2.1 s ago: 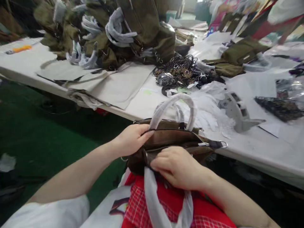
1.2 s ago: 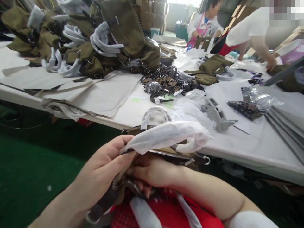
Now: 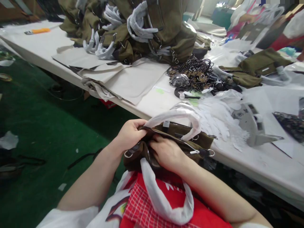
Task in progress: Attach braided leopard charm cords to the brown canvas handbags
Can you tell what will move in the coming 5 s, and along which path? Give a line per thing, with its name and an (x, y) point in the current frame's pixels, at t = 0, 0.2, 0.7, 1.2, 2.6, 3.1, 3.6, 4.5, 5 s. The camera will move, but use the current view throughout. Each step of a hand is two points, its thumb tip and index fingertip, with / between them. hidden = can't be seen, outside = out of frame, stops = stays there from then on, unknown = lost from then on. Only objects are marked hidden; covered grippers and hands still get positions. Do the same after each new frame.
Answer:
brown canvas handbag with white-wrapped handles: (166, 149) (167, 147) (164, 142) (164, 139) (161, 153) (157, 154) (159, 152) (175, 167) (178, 145)
left hand: (150, 132)/(156, 128) (149, 132)/(155, 127) (154, 125)/(155, 125) (154, 125)/(156, 124) (157, 134)/(159, 134) (155, 135)/(159, 135) (152, 136)/(153, 133) (158, 165)/(168, 165) (199, 140)/(197, 142)
right hand: (153, 149)/(151, 149) (152, 154)/(151, 154) (204, 99)/(202, 101) (198, 100)/(196, 103) (157, 139)/(158, 140) (157, 147)/(153, 150) (143, 151)/(138, 155) (174, 151)/(169, 143) (186, 140)/(185, 144)

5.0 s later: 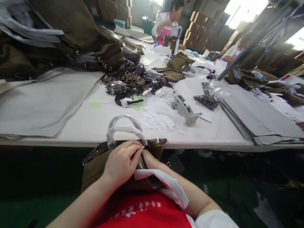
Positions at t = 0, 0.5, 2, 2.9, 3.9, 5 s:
brown canvas handbag with white-wrapped handles: (123, 166) (129, 156) (118, 173) (107, 177) (116, 163) (130, 154)
small white wrapping strip: hidden hidden (162, 151) (116, 167) (113, 154) hidden
left hand: (141, 150)/(142, 151) (128, 141)/(127, 142) (122, 165)/(125, 161) (103, 159)/(112, 161) (99, 169)/(107, 168) (140, 101)/(140, 101)
right hand: (136, 152)/(135, 158) (179, 133)/(178, 133) (169, 155)/(170, 158) (121, 165)/(123, 177) (111, 168)/(119, 172) (119, 164)/(106, 170)

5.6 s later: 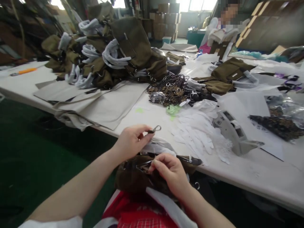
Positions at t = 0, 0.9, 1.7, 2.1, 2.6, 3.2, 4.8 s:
brown canvas handbag with white-wrapped handles: (152, 174) (149, 178) (144, 179) (143, 181) (147, 179) (146, 178) (141, 186)
coiled dark shoulder strap: (146, 133) (138, 151) (111, 158) (112, 158) (113, 159) (113, 159) (127, 194)
left hand: (153, 133)/(153, 132) (140, 153)/(145, 149) (131, 161)/(142, 157) (136, 167)/(136, 165) (139, 177)/(142, 183) (138, 178)/(141, 184) (126, 189)/(135, 180)
right hand: (153, 162)/(152, 170) (140, 167)/(142, 172) (146, 173)/(150, 169) (146, 178)/(148, 176) (146, 181)/(145, 180) (147, 181)/(144, 180) (114, 189)/(120, 199)

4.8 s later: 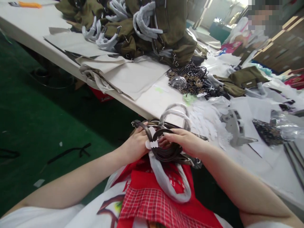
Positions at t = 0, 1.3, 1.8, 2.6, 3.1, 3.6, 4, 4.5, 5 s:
brown canvas handbag with white-wrapped handles: (164, 146) (161, 138) (164, 141) (163, 131) (166, 134) stops
braided leopard charm cord: hidden hidden hidden (193, 88) (171, 139) (172, 147) (176, 145) (164, 155) (169, 145)
left hand: (155, 144)/(162, 139) (154, 135)/(152, 135) (155, 115)/(150, 117) (157, 127)/(162, 124) (179, 134)/(178, 136) (178, 145)/(178, 149) (181, 153)/(177, 163) (174, 142)/(170, 158) (171, 138)/(163, 152)
right hand: (164, 135)/(160, 145) (159, 137)/(161, 138) (194, 96)/(192, 97) (198, 78)/(195, 85) (176, 163)/(182, 170) (183, 145)/(181, 144) (184, 146)/(178, 135) (176, 148)/(171, 146) (180, 143)/(177, 148)

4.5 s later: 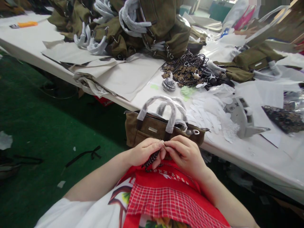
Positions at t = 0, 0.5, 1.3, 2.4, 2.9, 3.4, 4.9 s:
brown canvas handbag with white-wrapped handles: (161, 132) (161, 132) (161, 132) (163, 136) (164, 136) (159, 138) (141, 78)
braided leopard charm cord: (156, 156) (162, 144) (171, 151) (171, 149) (173, 146) (165, 144) (171, 77)
left hand: (165, 141)/(162, 159) (163, 138)/(156, 153) (173, 138)/(173, 143) (179, 129)/(173, 133) (169, 125)/(164, 126) (136, 121)/(129, 116) (112, 40)/(111, 46)
right hand: (169, 147)/(164, 146) (172, 142)/(170, 147) (177, 140)/(174, 147) (170, 132)/(169, 138) (179, 134)/(176, 137) (177, 139)/(185, 130) (172, 69)/(168, 75)

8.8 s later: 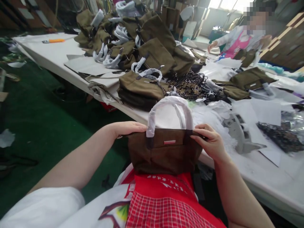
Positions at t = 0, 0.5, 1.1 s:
brown canvas handbag with white-wrapped handles: (164, 151) (166, 177) (169, 163)
left hand: (148, 131)/(151, 133) (155, 154)/(157, 152) (158, 140)/(158, 141)
right hand: (191, 136)/(188, 133) (184, 150)/(176, 160) (154, 158)/(152, 163)

